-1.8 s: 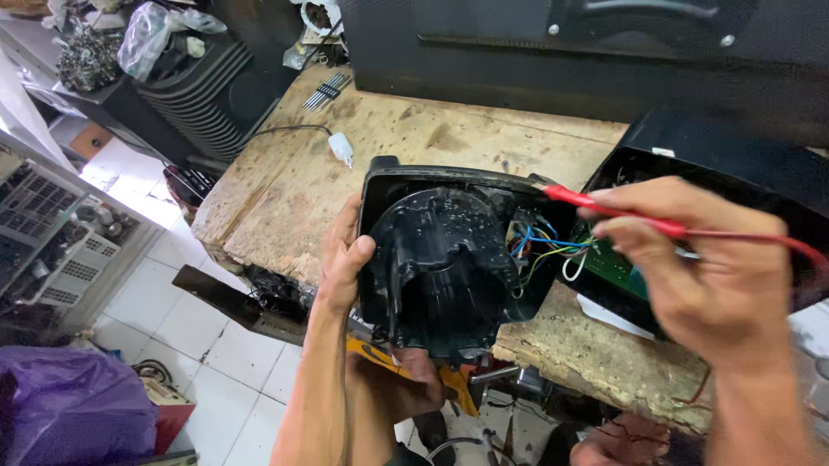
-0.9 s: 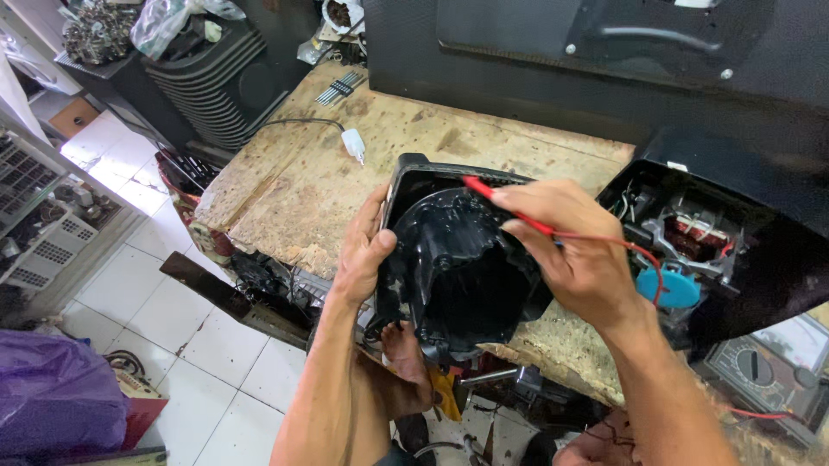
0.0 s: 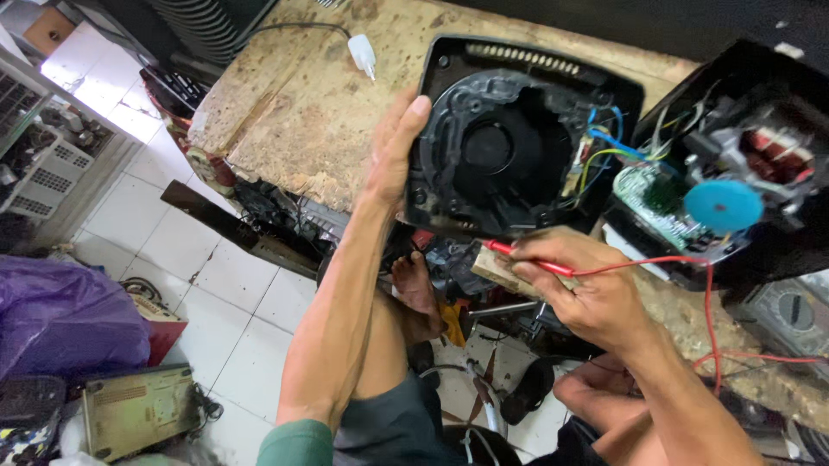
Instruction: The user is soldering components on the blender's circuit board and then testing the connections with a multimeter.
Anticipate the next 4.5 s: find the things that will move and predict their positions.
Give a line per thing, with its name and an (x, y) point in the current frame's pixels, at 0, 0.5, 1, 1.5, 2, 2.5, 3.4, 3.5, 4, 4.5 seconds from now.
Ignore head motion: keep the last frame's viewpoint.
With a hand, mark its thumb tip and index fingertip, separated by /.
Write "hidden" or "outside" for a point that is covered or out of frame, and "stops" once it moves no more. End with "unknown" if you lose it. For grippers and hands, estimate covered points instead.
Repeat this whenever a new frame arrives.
black plastic blender base cover: (516, 142) (532, 134) (534, 137) (539, 141) (545, 152) (541, 152) (537, 150) (537, 149) (543, 149) (546, 152)
red multimeter probe: (528, 256) (501, 241) (504, 241) (503, 255) (518, 270) (580, 261) (604, 248) (607, 244) (602, 246) (590, 255)
black blender body with motor and circuit board: (725, 168) (733, 139) (729, 145) stops
left hand: (425, 103)/(439, 83) (443, 108)/(436, 71) (446, 116)/(443, 73) (452, 122)/(446, 74) (459, 133)/(451, 75) (461, 138)/(454, 80) (468, 134)/(460, 79) (465, 134)/(462, 84) (466, 135)/(463, 78) (464, 134)/(458, 75)
right hand: (519, 267)/(516, 256) (493, 249)/(484, 233) (491, 249)/(485, 234) (489, 262)/(485, 242) (505, 269)/(521, 285) (559, 261)/(578, 273) (583, 246)/(572, 239) (593, 241)/(578, 240) (579, 241)/(572, 246) (562, 251)/(572, 261)

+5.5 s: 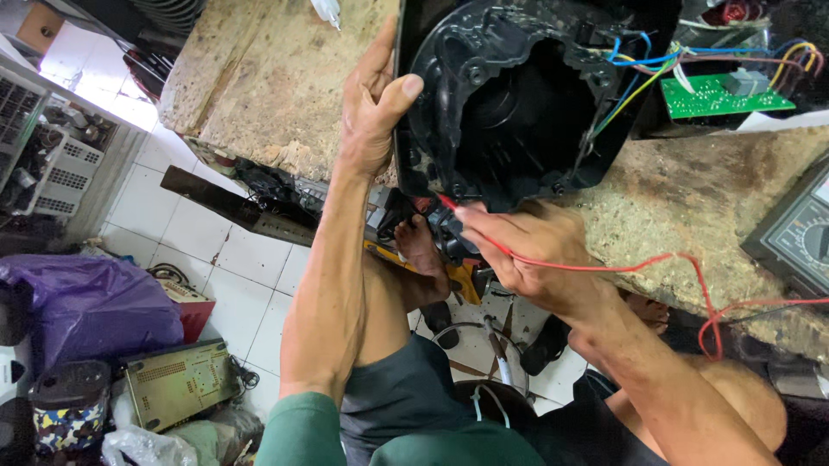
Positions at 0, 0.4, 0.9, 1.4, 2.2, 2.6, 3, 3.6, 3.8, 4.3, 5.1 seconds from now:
red multimeter probe: (471, 224) (479, 224) (469, 223) (476, 225) (487, 231) (492, 226) (490, 226) (491, 229) (477, 224) (476, 223) (469, 227)
right hand: (470, 231)/(459, 214) (472, 225)/(469, 213) (464, 225)/(458, 214) (470, 227)/(464, 217) (477, 230)/(471, 214) (477, 228)/(476, 212) (475, 228)/(472, 210) (473, 226)/(473, 217) (468, 227)/(465, 213) (468, 225)/(466, 210) (463, 234)/(457, 217)

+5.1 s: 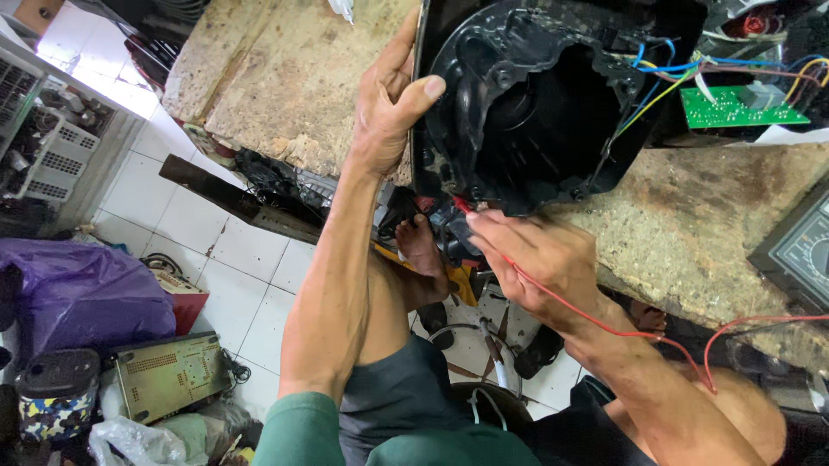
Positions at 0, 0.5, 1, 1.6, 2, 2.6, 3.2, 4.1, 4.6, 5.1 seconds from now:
black plastic blender base cover: (549, 96) (546, 93) (545, 91) (545, 90) (544, 91) (533, 91) (537, 91) (544, 89) stops
red multimeter probe: (482, 229) (488, 228) (497, 230) (516, 229) (568, 222) (534, 227) (518, 226) (511, 221) (501, 223) (500, 230)
right hand: (475, 235)/(469, 219) (481, 230)/(476, 218) (484, 225)/(484, 216) (504, 220)/(519, 238) (543, 215)/(539, 212) (505, 219)/(518, 229) (505, 223)/(505, 219) (500, 222)/(499, 211) (493, 229)/(487, 213) (493, 235)/(487, 220)

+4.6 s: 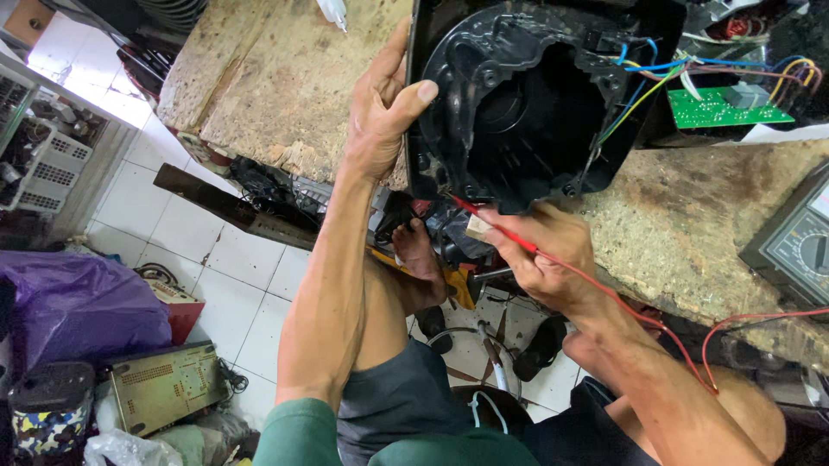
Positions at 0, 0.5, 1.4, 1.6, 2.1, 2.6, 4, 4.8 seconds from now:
black plastic blender base cover: (536, 95) (537, 94) (538, 95) (538, 94) (537, 94) (538, 94) (536, 94) (519, 89)
red multimeter probe: (496, 225) (495, 233) (493, 232) (493, 232) (477, 237) (483, 237) (502, 240) (577, 195)
left hand: (433, 86)/(411, 19) (435, 86)/(414, 19) (436, 87)/(412, 19) (436, 87)/(412, 20) (436, 87)/(412, 19) (435, 86)/(412, 18) (437, 89)/(411, 18) (426, 81)/(431, 31)
right hand: (488, 231)/(482, 216) (488, 237)/(482, 222) (481, 231)/(479, 220) (481, 234)/(478, 218) (464, 233)/(460, 214) (463, 232)/(465, 215) (475, 236)/(474, 216) (546, 193)/(551, 195)

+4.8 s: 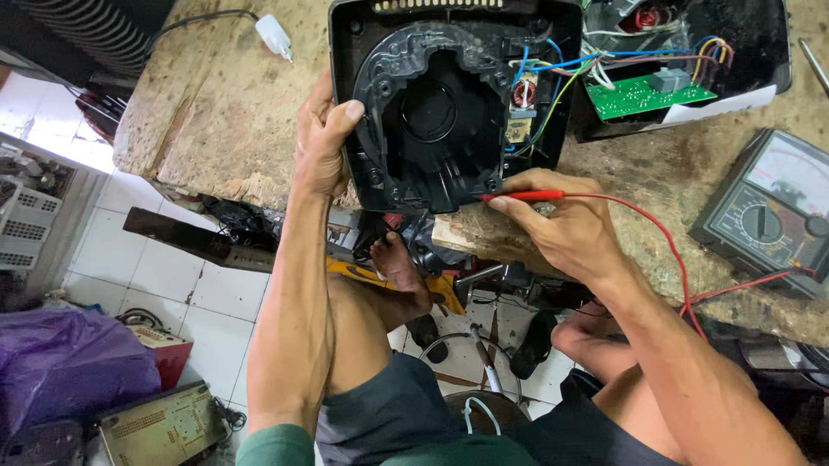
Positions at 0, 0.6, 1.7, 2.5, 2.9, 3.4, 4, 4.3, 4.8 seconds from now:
red multimeter probe: (523, 195) (518, 200) (542, 196) (536, 202) (533, 208) (521, 208) (508, 207) (498, 211) (500, 203)
right hand: (493, 197)/(500, 198) (496, 205)/(498, 200) (523, 194)/(521, 193) (513, 208)/(511, 197) (509, 205)/(507, 200) (497, 209)/(497, 205) (484, 209)/(487, 209) (479, 213)/(473, 201) (478, 202)/(485, 206)

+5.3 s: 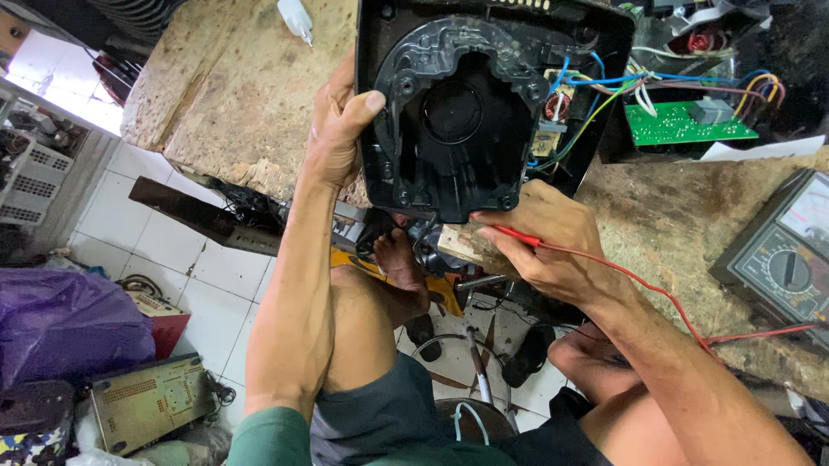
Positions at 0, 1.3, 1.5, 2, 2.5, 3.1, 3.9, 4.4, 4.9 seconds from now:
red multimeter probe: (508, 232) (460, 233) (461, 232) (469, 231) (470, 227) (466, 231) (477, 232) (461, 236) (470, 240)
left hand: (382, 96)/(389, 38) (383, 97)/(387, 33) (383, 99)/(386, 36) (384, 99)/(378, 32) (387, 99)/(379, 33) (383, 100)/(381, 32) (386, 104)/(378, 33) (388, 105)/(372, 35) (387, 109)/(364, 40)
right hand: (484, 228)/(475, 216) (447, 238)/(446, 231) (445, 232)/(457, 242) (448, 231)/(462, 240) (449, 231)/(488, 254) (444, 234)/(463, 239) (459, 233)/(499, 262) (439, 244)/(438, 221) (449, 249)/(442, 238)

